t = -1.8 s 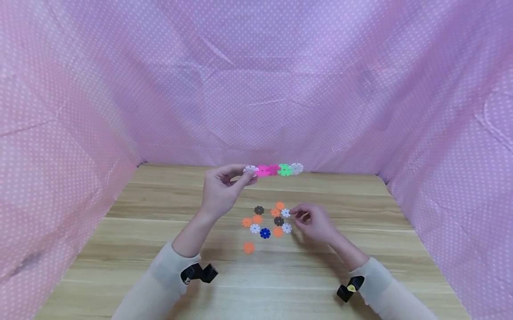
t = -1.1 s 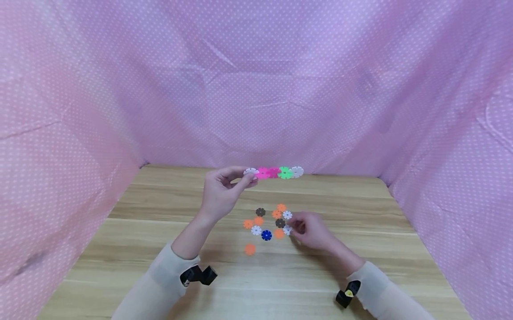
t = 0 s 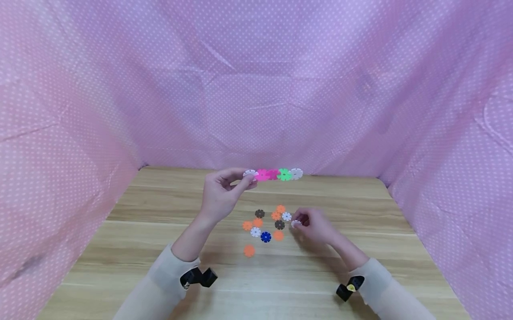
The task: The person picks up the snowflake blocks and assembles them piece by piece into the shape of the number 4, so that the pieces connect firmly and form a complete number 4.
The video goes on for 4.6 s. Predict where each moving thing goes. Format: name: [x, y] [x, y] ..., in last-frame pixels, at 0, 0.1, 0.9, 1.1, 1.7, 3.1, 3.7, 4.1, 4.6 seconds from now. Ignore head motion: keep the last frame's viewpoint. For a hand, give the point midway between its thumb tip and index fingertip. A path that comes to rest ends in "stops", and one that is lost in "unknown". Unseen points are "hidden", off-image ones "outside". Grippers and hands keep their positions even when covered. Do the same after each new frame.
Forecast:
white snowflake block: [296, 224] [297, 219] [309, 184] [310, 177] [308, 172] [307, 180] [307, 181] [302, 179] [299, 183]
left hand: [250, 177] [250, 178] [250, 178] [250, 177] [249, 176] [253, 179] [255, 178] [269, 182] [271, 184]
right hand: [292, 227] [294, 222] [308, 182] [311, 176] [308, 169] [305, 175] [305, 177] [298, 175] [297, 178]

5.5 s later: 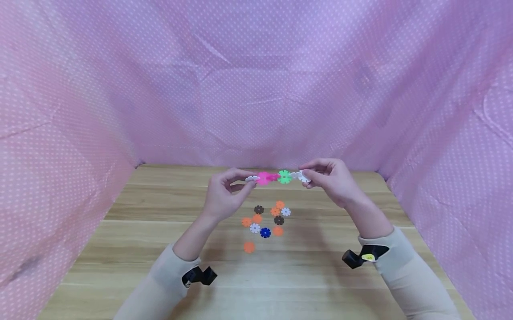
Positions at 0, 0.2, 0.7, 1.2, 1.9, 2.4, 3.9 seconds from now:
multicolored snowflake block assembly: [274, 178] [273, 177] [272, 173] [267, 168] [265, 166] stops
white snowflake block: [303, 177] [303, 176] [303, 171] [301, 162] [297, 157] stops
white snowflake block: [286, 212] [286, 212] [286, 212] [286, 212] [285, 213] [286, 216] [302, 187]
left hand: [253, 181] [253, 181] [250, 178] [244, 174] [242, 174] stops
right hand: [300, 172] [300, 172] [305, 168] [293, 193] [285, 215] [285, 219] [298, 187]

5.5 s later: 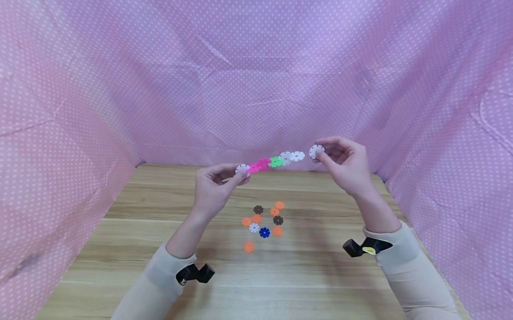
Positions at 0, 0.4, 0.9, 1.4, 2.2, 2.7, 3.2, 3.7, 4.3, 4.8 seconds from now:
multicolored snowflake block assembly: hidden [265, 164] [266, 165] [266, 164] [265, 168] [263, 178] [263, 175] [273, 166] [274, 166] [269, 159]
white snowflake block: hidden [298, 157] [298, 158] [297, 157] [297, 160] [290, 166] [291, 165] [302, 150] [303, 148] [296, 137]
white snowflake block: [317, 152] [314, 154] [312, 154] [312, 153] [309, 155] [302, 161] [301, 159] [313, 144] [314, 141] [307, 128]
right hand: [317, 149] [313, 152] [311, 152] [311, 150] [307, 152] [299, 159] [298, 156] [309, 140] [309, 136] [308, 148]

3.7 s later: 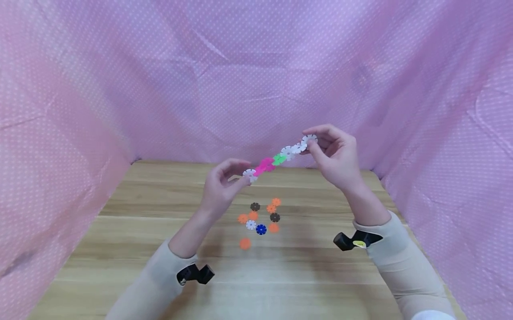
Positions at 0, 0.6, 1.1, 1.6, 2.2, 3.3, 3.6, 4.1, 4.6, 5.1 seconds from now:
multicolored snowflake block assembly: [269, 164] [271, 163] [265, 156] [263, 153] [262, 152] [260, 149] [262, 151] [262, 151] [267, 153] [270, 154]
white snowflake block: [299, 148] [300, 146] [293, 134] [290, 129] [290, 128] [287, 125] [289, 127] [290, 127] [295, 128] [300, 131]
white snowflake block: [309, 141] [311, 138] [304, 125] [302, 120] [301, 119] [298, 116] [301, 118] [300, 118] [304, 120] [311, 123]
blue snowflake block: [261, 229] [261, 229] [261, 229] [261, 229] [261, 229] [262, 229] [268, 224] [279, 189] [286, 173] [274, 170]
left hand: [249, 172] [250, 177] [246, 172] [243, 170] [242, 170] [240, 168] [241, 170] [242, 170] [247, 171] [250, 172]
right hand: [306, 137] [306, 133] [305, 145] [283, 183] [267, 209] [255, 232] [260, 226] [275, 192] [282, 173] [278, 171]

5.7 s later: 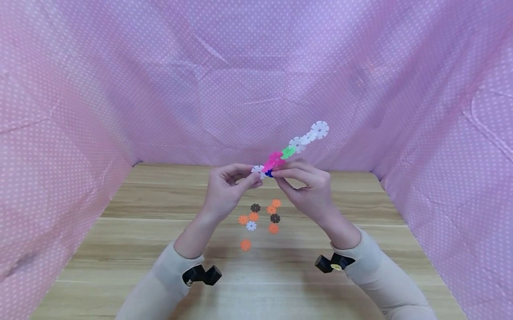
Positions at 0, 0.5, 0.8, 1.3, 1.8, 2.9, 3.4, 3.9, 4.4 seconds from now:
multicolored snowflake block assembly: [277, 159] [279, 163] [279, 164] [265, 159] [265, 159] [269, 160] stops
white snowflake block: [309, 138] [310, 141] [313, 145] [298, 137] [297, 139] [301, 140] [303, 139] stops
white snowflake block: [320, 130] [321, 132] [325, 138] [310, 129] [309, 131] [313, 133] [314, 132] stops
blue snowflake block: [269, 173] [269, 178] [270, 177] [258, 173] [257, 173] [262, 174] stops
orange snowflake block: [274, 228] [274, 228] [274, 228] [274, 228] [273, 229] [280, 224] [282, 197] [285, 177] [285, 170]
left hand: [257, 175] [259, 179] [256, 177] [244, 174] [244, 174] [247, 176] stops
right hand: [273, 176] [274, 180] [275, 180] [272, 208] [267, 236] [273, 229] [277, 201] [280, 178] [282, 172]

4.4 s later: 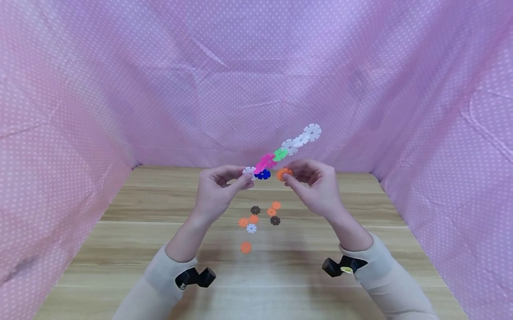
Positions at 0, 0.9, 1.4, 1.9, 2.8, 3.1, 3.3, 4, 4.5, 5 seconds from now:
orange snowflake block: [285, 174] [283, 175] [282, 176] [280, 175] [279, 172] [276, 174] [274, 172] [276, 174] [275, 174] [272, 176]
right hand: [282, 175] [281, 174] [281, 175] [279, 177] [277, 176] [272, 184] [264, 201] [246, 239] [244, 256] [247, 255]

